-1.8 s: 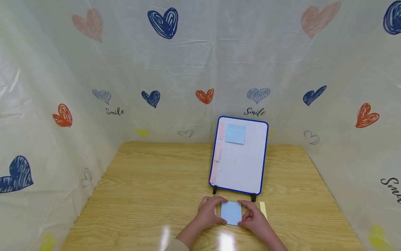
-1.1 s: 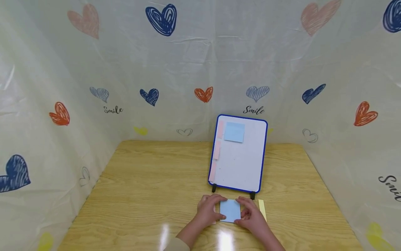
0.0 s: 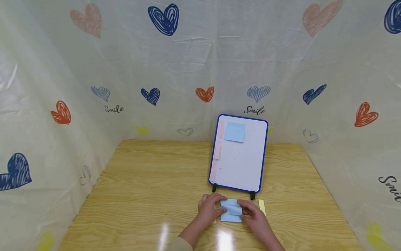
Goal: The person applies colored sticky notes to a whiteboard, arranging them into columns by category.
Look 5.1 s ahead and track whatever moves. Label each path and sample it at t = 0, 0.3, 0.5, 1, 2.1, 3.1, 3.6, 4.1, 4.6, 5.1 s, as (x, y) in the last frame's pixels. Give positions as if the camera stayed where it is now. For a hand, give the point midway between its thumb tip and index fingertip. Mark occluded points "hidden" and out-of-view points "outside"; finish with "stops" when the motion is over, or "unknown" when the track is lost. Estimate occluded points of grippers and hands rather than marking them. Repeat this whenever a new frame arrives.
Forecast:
blue square sticky note: (231, 207) (232, 206) (232, 207) (229, 204) (235, 202) (241, 198) (245, 197) stops
right hand: (237, 212) (235, 212) (234, 211) (234, 211) (239, 209) (247, 206) (249, 204) stops

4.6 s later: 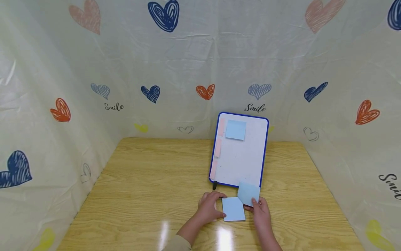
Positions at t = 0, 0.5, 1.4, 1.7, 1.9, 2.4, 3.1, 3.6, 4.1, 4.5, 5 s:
blue square sticky note: (249, 194) (246, 195) (247, 192) (245, 184) (243, 180) (236, 173) (235, 166) (234, 160) (234, 154) (233, 151) (232, 151)
left hand: (225, 209) (226, 209) (224, 206) (225, 193) (227, 184) (229, 168) (229, 166) (229, 159) (220, 147) stops
right hand: (253, 201) (251, 202) (251, 199) (250, 193) (248, 187) (241, 183) (242, 171) (242, 158) (241, 152) (240, 151) (239, 150)

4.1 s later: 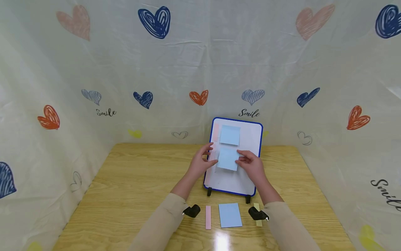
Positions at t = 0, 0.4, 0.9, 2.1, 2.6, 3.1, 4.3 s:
right hand: (236, 158) (235, 156) (233, 155) (233, 155) (233, 155) (234, 155) (220, 161)

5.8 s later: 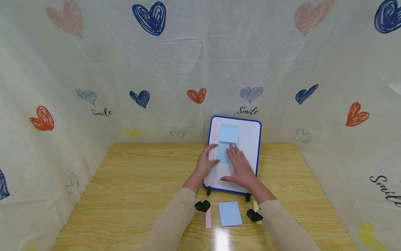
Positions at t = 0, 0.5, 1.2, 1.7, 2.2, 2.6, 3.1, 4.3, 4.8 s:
blue sticky note pad: (230, 213) (230, 213) (230, 213) (230, 213) (228, 213) (227, 214) (227, 214) (227, 214) (227, 222)
left hand: (216, 153) (216, 156) (212, 177) (220, 200) (221, 214) stops
right hand: (223, 165) (229, 172) (233, 191) (236, 206) (233, 214) stops

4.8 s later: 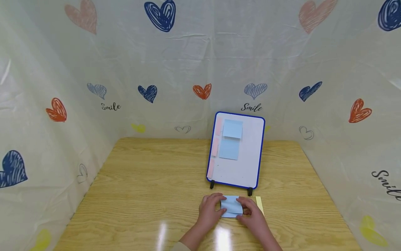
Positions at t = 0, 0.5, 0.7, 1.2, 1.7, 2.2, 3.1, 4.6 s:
blue sticky note pad: (230, 215) (232, 212) (232, 210) (232, 210) (233, 210) stops
blue square sticky note: (231, 205) (231, 201) (231, 201) (232, 200) (234, 198) (236, 195) (241, 192) (241, 186)
right hand: (235, 211) (236, 209) (237, 208) (238, 207) (240, 206) (242, 205) (247, 203) (247, 195)

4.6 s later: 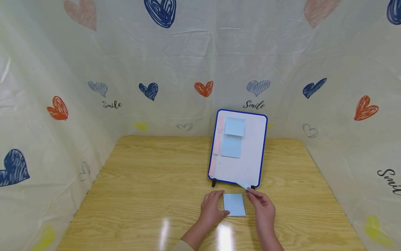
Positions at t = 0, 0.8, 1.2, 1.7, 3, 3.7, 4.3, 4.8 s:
blue square sticky note: (243, 185) (234, 180) (232, 177) (230, 174) (229, 171) stops
left hand: (225, 203) (228, 180) (227, 178) (224, 174) (220, 167) stops
right hand: (249, 193) (236, 189) (237, 183) (236, 172) (235, 169) stops

